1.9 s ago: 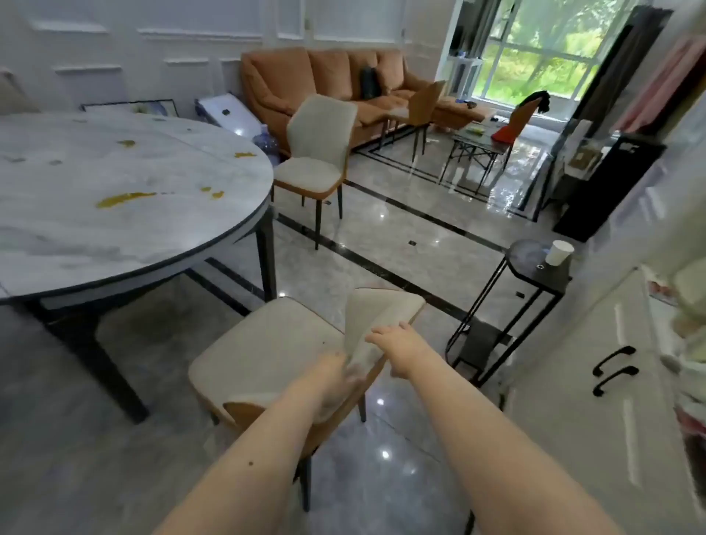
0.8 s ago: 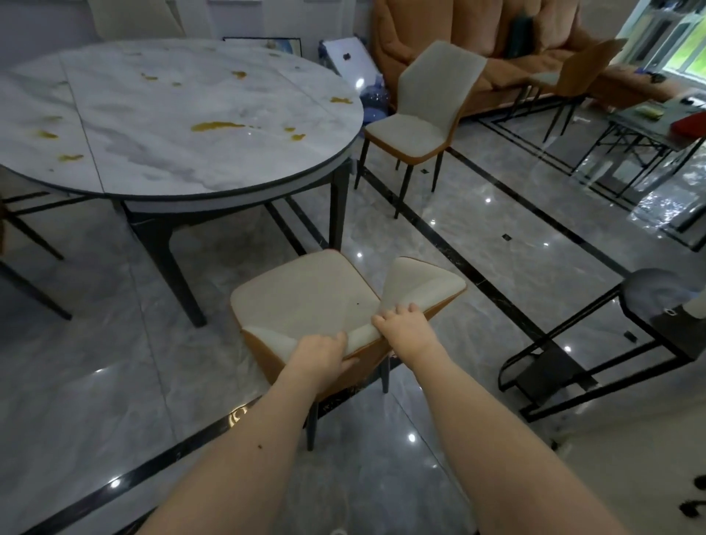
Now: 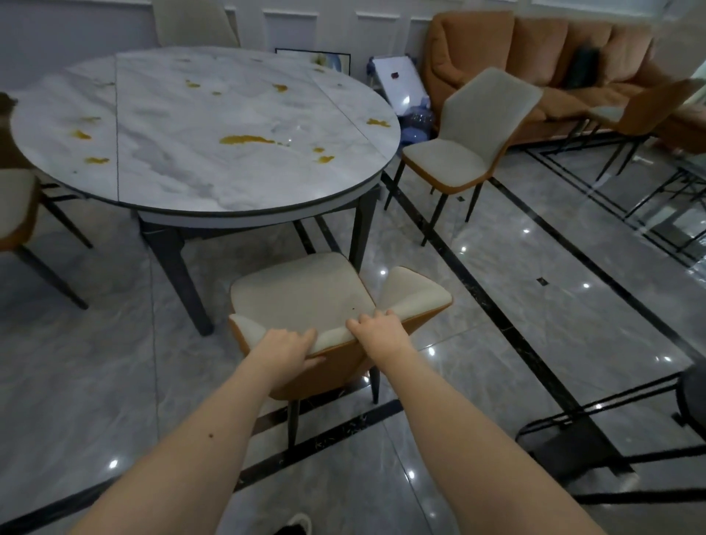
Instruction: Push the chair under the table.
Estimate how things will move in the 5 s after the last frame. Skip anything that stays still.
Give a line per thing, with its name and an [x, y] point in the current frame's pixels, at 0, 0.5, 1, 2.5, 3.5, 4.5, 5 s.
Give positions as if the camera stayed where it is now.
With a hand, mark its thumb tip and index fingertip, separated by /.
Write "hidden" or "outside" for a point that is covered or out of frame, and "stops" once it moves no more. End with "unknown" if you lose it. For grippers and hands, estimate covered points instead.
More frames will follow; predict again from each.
cream and orange dining chair: [328, 328] [332, 325] [325, 315] [289, 299] stops
left hand: [327, 351]/[311, 335] [337, 349]/[314, 334] [323, 329]/[309, 312] [406, 232]/[392, 220] [538, 126]/[531, 125] [561, 85]/[552, 84] [530, 72]/[523, 75]
right hand: [368, 339]/[353, 320] [397, 323]/[381, 305] [389, 303]/[373, 289] [441, 225]/[427, 211] [567, 138]/[560, 128] [581, 91]/[573, 85] [550, 73]/[542, 68]

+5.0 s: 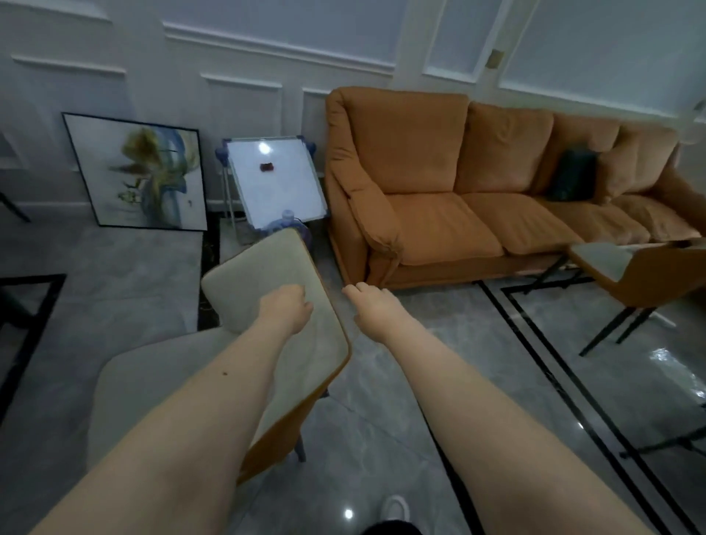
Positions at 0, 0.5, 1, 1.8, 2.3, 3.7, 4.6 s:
cream and orange dining chair: [232, 347] [232, 347] [246, 361] [262, 342] [235, 342] [2, 313] [44, 217]
left hand: [307, 298]/[298, 293] [301, 270]/[287, 277] [290, 267]/[277, 286] [328, 315]/[303, 314] [276, 328]/[260, 326] outside [87, 145]/[71, 146]
right hand: [361, 309]/[346, 286] [335, 257]/[310, 249] [310, 268]/[285, 267] [316, 272]/[292, 269] [274, 269]/[252, 275] [41, 276]/[2, 271] [101, 132]/[77, 125]

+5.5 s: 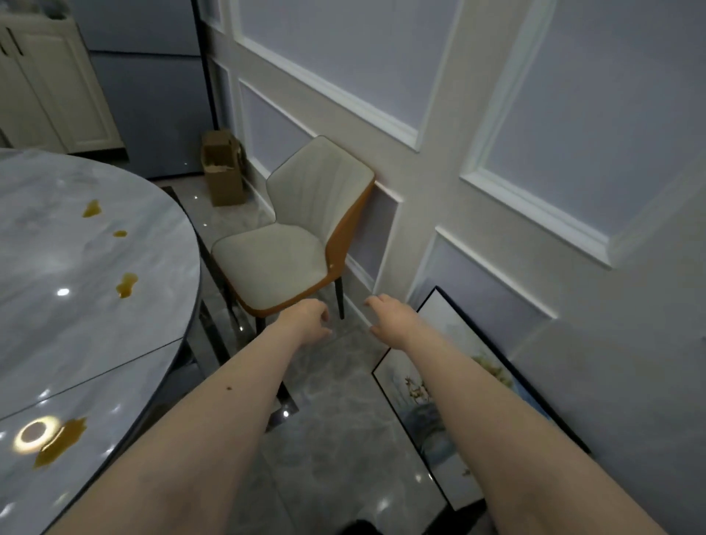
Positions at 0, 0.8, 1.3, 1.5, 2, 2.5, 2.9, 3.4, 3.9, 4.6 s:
cream and orange dining chair: [298, 234] [298, 234] [301, 214] [300, 216] [301, 218] [288, 227] [286, 228] [281, 225] [255, 227] [239, 216]
left hand: [332, 329]/[326, 319] [361, 200]/[356, 196] [363, 192]/[352, 182] [366, 196]/[355, 189] [357, 199]/[351, 197] [330, 217]/[320, 214] [348, 205]/[318, 211] [332, 208]/[315, 211] [299, 214]/[281, 219] [270, 193]/[255, 199]
right hand: [369, 323]/[366, 299] [379, 193]/[375, 183] [371, 170]/[364, 164] [368, 173]/[360, 165] [366, 170]/[362, 168] [346, 178]/[340, 180] [318, 168]/[325, 172] [307, 178]/[315, 180] [271, 186]/[281, 188] [276, 194]/[250, 173]

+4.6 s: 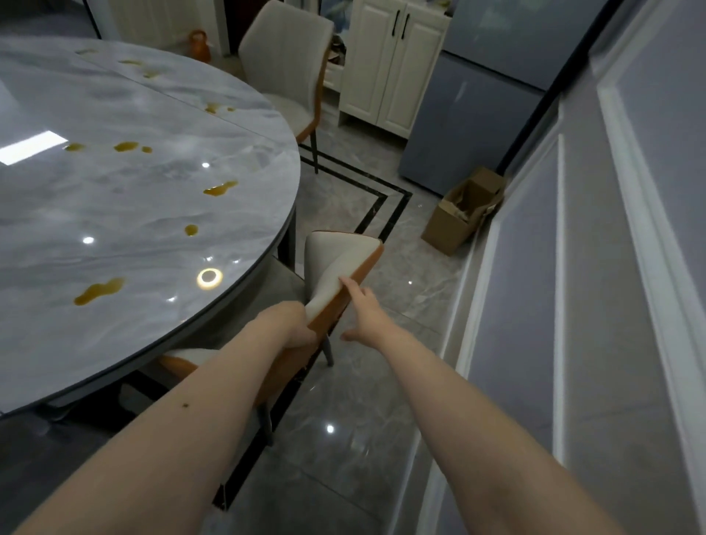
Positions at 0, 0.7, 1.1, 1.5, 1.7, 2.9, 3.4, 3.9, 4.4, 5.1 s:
cream and orange dining chair: [298, 309] [319, 256] stops
left hand: [317, 335]/[301, 319] [417, 216]/[409, 198] [438, 172]/[430, 157] [434, 118]/[425, 110] [415, 97]/[405, 91] [349, 15]/[342, 11] [311, 10]/[302, 9] [303, 16]/[297, 23] [304, 15]/[300, 29] [305, 23]/[301, 23]
right hand: [338, 336]/[344, 278] [428, 235]/[431, 209] [452, 181]/[450, 161] [450, 125]/[448, 114] [429, 102]/[426, 91] [359, 18]/[353, 10] [316, 3]/outside [298, 5]/outside [292, 15]/[285, 18] [287, 19]/[283, 19]

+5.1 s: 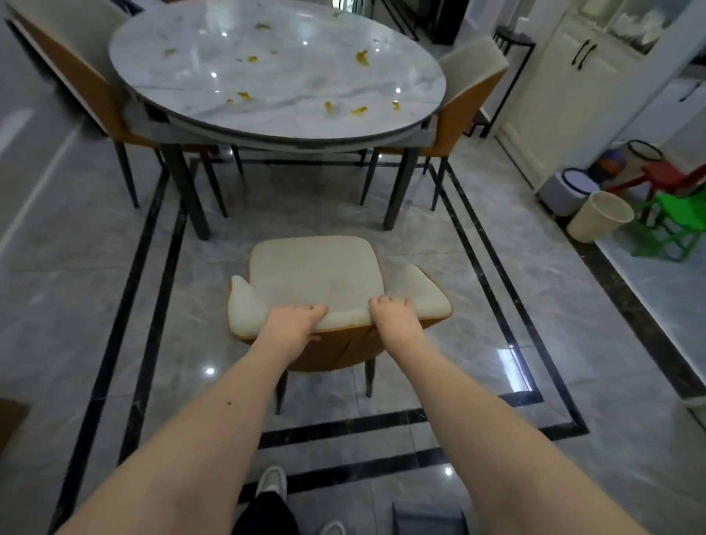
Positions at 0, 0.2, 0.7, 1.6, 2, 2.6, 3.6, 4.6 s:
cream and orange dining chair: [329, 311] [330, 297] [326, 252] [327, 201] [330, 192] [332, 192] [328, 191] [329, 187]
left hand: [324, 330]/[322, 308] [320, 307]/[318, 289] [311, 235]/[313, 221] [315, 160]/[316, 149] [319, 152]/[320, 141] [315, 157]/[307, 148] [311, 162]/[307, 152] [311, 162]/[306, 152]
right hand: [378, 325]/[373, 302] [373, 306]/[369, 286] [357, 238]/[355, 223] [352, 164]/[347, 152] [356, 153]/[349, 141] [356, 158]/[347, 146] [352, 160]/[348, 153] [353, 163]/[348, 155]

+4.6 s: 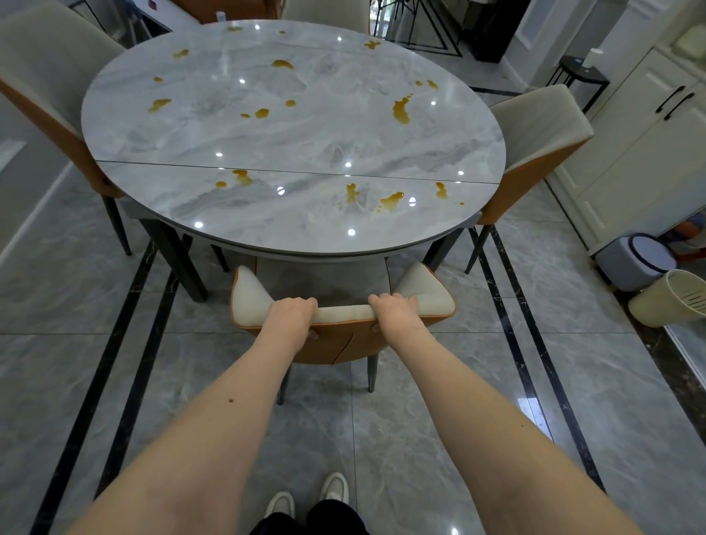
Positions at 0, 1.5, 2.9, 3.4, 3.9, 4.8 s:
cream and orange dining chair: [342, 315] [341, 313] [421, 268] stops
left hand: [314, 326]/[309, 304] [334, 327]/[321, 305] [609, 236]/[595, 231] [642, 157]/[628, 158] [626, 118]/[615, 112] [589, 128]/[558, 133]
right hand: [378, 322]/[371, 304] [381, 324]/[376, 304] [655, 257]/[645, 241] [676, 172]/[668, 163] [664, 129]/[652, 121] [574, 109]/[561, 106]

